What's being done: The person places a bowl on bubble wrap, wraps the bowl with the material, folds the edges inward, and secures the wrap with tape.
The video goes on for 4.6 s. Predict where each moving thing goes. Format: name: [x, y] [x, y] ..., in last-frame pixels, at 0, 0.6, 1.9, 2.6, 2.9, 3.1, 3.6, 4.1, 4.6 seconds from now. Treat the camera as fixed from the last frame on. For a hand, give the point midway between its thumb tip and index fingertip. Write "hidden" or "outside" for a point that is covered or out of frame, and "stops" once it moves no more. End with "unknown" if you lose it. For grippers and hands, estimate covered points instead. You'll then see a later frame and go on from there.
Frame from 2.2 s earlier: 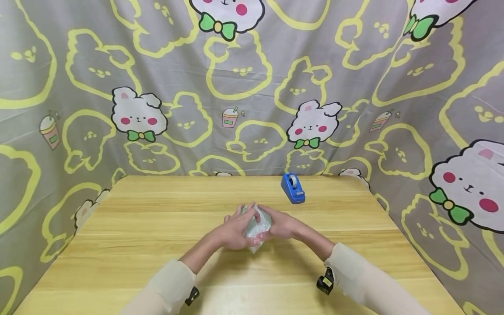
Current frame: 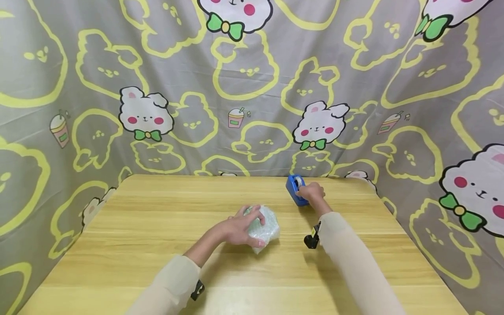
strip of clear tape: hidden hidden [306, 189] [309, 197] [308, 197] [308, 197] [306, 197] [269, 202] [259, 206]
right hand: [304, 192] [302, 194] [315, 195] [313, 203] [311, 204] [313, 206] [308, 202] [273, 203] [262, 206]

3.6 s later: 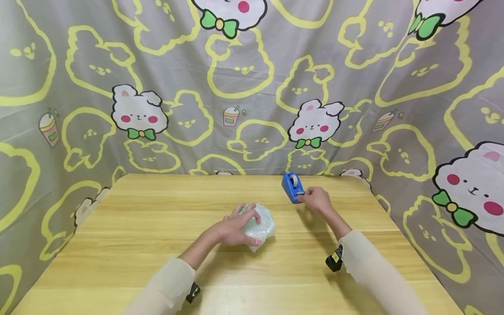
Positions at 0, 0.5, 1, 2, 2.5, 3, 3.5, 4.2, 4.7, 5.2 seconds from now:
strip of clear tape: [302, 195] [264, 201] [254, 205] [259, 210] [259, 210] [258, 206] [263, 208] [271, 210] stops
left hand: [260, 234] [260, 234] [261, 234] [261, 235] [261, 235] [262, 226] [264, 225] unknown
right hand: [303, 200] [269, 202] [257, 205] [263, 210] [264, 212] [261, 207] [266, 191] [271, 210] [269, 213] [275, 205]

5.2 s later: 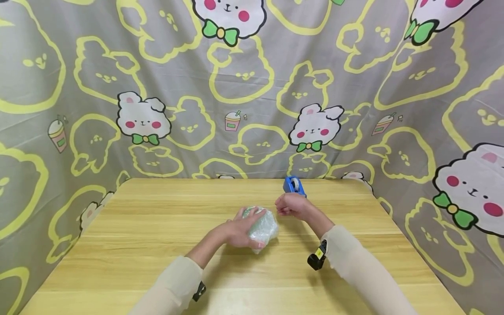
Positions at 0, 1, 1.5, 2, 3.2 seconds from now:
right hand: [276, 208] [273, 219] [275, 217] [271, 216] [269, 217]

